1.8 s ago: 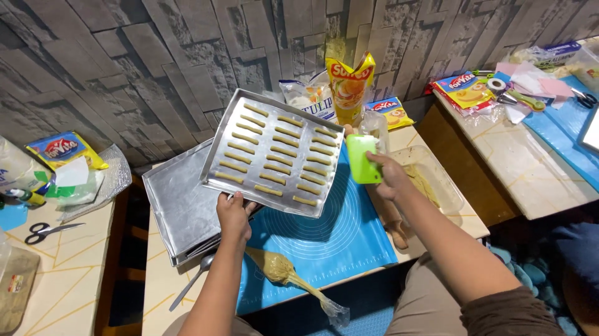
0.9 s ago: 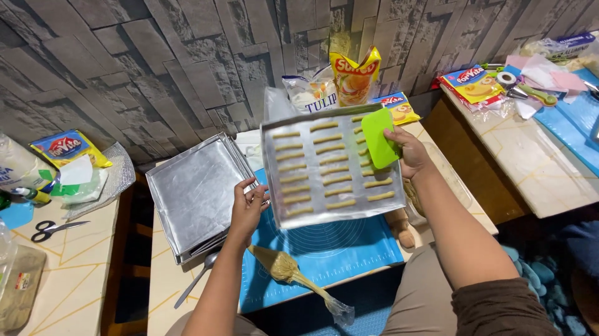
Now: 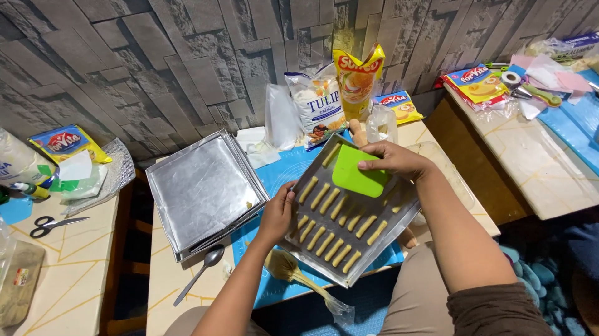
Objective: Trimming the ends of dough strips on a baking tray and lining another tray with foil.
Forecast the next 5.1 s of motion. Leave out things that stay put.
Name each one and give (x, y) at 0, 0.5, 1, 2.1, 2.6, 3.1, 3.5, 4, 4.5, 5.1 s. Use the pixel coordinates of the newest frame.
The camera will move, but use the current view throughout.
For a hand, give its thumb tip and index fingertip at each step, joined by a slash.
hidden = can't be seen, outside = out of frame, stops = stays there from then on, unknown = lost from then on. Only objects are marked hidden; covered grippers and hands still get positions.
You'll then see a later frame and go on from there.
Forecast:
metal baking tray with dough strips: (348, 211) (329, 189) (321, 179) (309, 187) stops
green plastic dough scraper: (360, 171) (421, 107) (376, 132) (335, 149) (330, 149) (331, 150) (333, 148) (332, 151) (333, 146) (331, 152)
left hand: (292, 191)/(299, 181) (271, 188)/(279, 180) (271, 193)/(279, 185) (253, 186)/(262, 179) (257, 187)/(267, 178) stops
right hand: (356, 168)/(348, 161) (432, 102)/(425, 98) (385, 124)/(380, 118) (345, 154)/(329, 150) (336, 156)/(323, 148) (338, 154)/(324, 147) (342, 153)/(327, 143) (339, 154)/(323, 147) (350, 149)/(334, 145) (338, 154)/(328, 146)

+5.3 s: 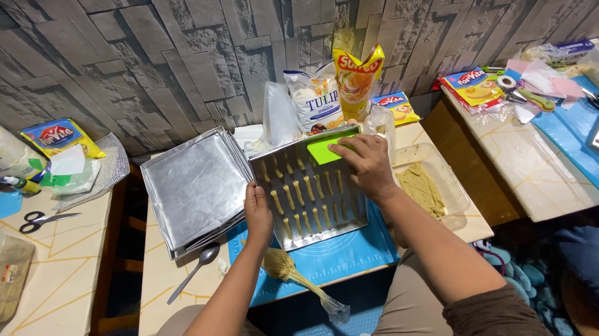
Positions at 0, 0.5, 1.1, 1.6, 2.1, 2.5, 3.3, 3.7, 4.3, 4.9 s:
metal baking tray with dough strips: (309, 189) (310, 189) (311, 190) (311, 190) (312, 190) (313, 191) (317, 191) (315, 192) (318, 191) (320, 193)
green plastic dough scraper: (331, 148) (334, 147) (324, 151) (319, 154) (318, 156) (316, 157) (307, 163) (310, 157) (302, 166) (297, 170)
left hand: (255, 187)/(264, 178) (258, 186)/(265, 177) (258, 190)/(266, 181) (259, 190)/(267, 180) (259, 190)/(267, 180) (260, 190)/(268, 180) (262, 193)/(268, 182) stops
right hand: (344, 151)/(330, 146) (350, 148)/(336, 144) (335, 152)/(320, 143) (327, 156)/(317, 149) (326, 157)/(315, 153) (327, 157)/(315, 154) (314, 165)/(302, 159) (327, 158)/(310, 150) (308, 171)/(293, 168) (302, 175)/(287, 171)

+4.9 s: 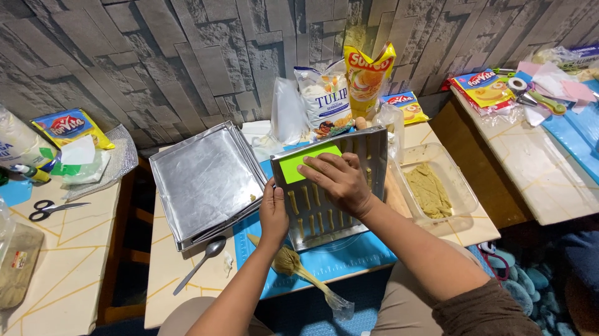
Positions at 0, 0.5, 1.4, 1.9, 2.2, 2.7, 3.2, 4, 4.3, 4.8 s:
green plastic dough scraper: (308, 165) (304, 167) (322, 156) (331, 153) (329, 150) (327, 163) (321, 168) (329, 164) (339, 165) (349, 162)
right hand: (313, 170)/(298, 166) (306, 175)/(293, 170) (328, 162)/(313, 158) (339, 159)/(324, 155) (344, 156)/(330, 150) (335, 158)/(332, 156) (329, 162)/(327, 161) (337, 159)/(338, 159) (345, 160)/(348, 158) (354, 157)/(356, 156)

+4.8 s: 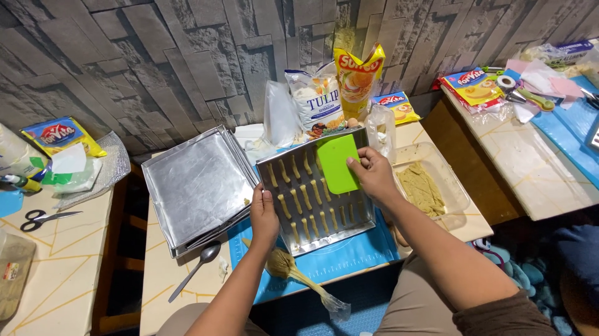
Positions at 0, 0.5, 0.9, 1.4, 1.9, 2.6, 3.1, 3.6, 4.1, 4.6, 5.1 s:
metal baking tray with dough strips: (316, 191) (316, 191) (316, 192) (315, 191) (291, 174) (271, 172) (271, 173) (276, 176) (279, 176) (287, 178) (290, 179)
green plastic dough scraper: (340, 164) (344, 160) (360, 154) (349, 157) (400, 141) (430, 162) (436, 168) (432, 171) (425, 167) (430, 171) (436, 176)
left hand: (262, 192)/(269, 181) (262, 191)/(268, 181) (263, 190)/(269, 181) (261, 191)/(267, 182) (233, 195)/(237, 191) (217, 192)/(220, 187) (217, 192)/(221, 188) (220, 193)/(224, 188) (223, 193)/(227, 189) (230, 189)/(237, 185) (228, 189)/(235, 186)
right hand: (344, 159)/(346, 158) (350, 155)/(354, 153) (366, 148)/(367, 147) (357, 150)/(359, 148) (410, 134)/(412, 132) (435, 158)/(437, 155) (444, 166)/(443, 165) (441, 168)/(441, 166) (432, 172)/(434, 170) (407, 148)/(408, 150) (362, 150)/(351, 162)

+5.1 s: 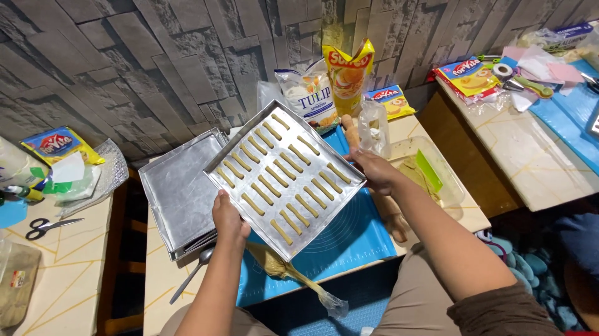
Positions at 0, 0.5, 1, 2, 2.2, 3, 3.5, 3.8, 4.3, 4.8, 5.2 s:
metal baking tray with dough strips: (285, 178) (292, 165) (312, 117) (338, 89) (350, 79) (343, 87) (314, 104) (277, 140) (189, 156) (197, 167) (197, 171)
empty metal baking tray: (182, 192) (182, 192) (198, 190) (188, 159) (250, 171) (319, 202) stops
left hand: (222, 192)/(230, 187) (212, 178)/(219, 172) (154, 206)/(146, 206) (141, 191)/(136, 184) (197, 194)/(196, 185) (286, 209)/(271, 201) (261, 185)/(268, 184) (243, 171)/(250, 170) (173, 179)/(184, 177) (168, 192)/(170, 199) (203, 186)/(193, 179)
right hand: (355, 147)/(345, 158) (353, 143)/(349, 156) (381, 120)/(369, 138) (406, 105)/(390, 121) (417, 103)/(401, 120) (407, 103)/(392, 118) (389, 113)/(373, 125) (353, 134)/(341, 146) (328, 155)/(311, 166) (325, 161)/(316, 173) (335, 201)/(336, 199)

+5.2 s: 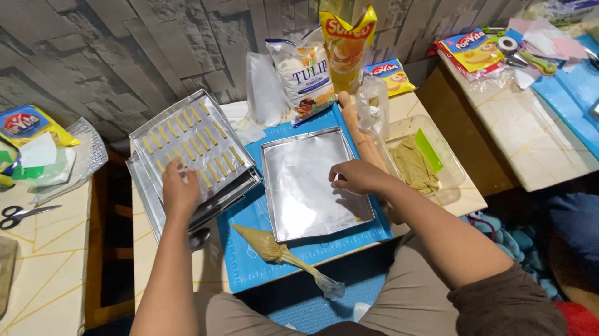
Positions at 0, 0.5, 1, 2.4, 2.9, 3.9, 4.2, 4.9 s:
green plastic dough scraper: (428, 151) (428, 151) (426, 150) (353, 128) (327, 141) (319, 149) (317, 152) (407, 130)
empty metal baking tray: (315, 185) (316, 185) (324, 183) (259, 141) (250, 137) (253, 137) (256, 139) (259, 143)
left hand: (191, 170)/(179, 162) (272, 202)/(263, 190) (280, 190)/(275, 191) (215, 169)/(224, 163) (210, 169)/(218, 162) (210, 170)/(220, 163) (215, 170)/(225, 163) (219, 170)/(228, 165)
right hand: (333, 185)/(333, 182) (351, 212)/(354, 208) (421, 145)/(427, 138) (362, 127)/(365, 117) (335, 140)/(338, 130) (332, 145)/(326, 138) (327, 146)/(324, 137) (416, 128)/(417, 120)

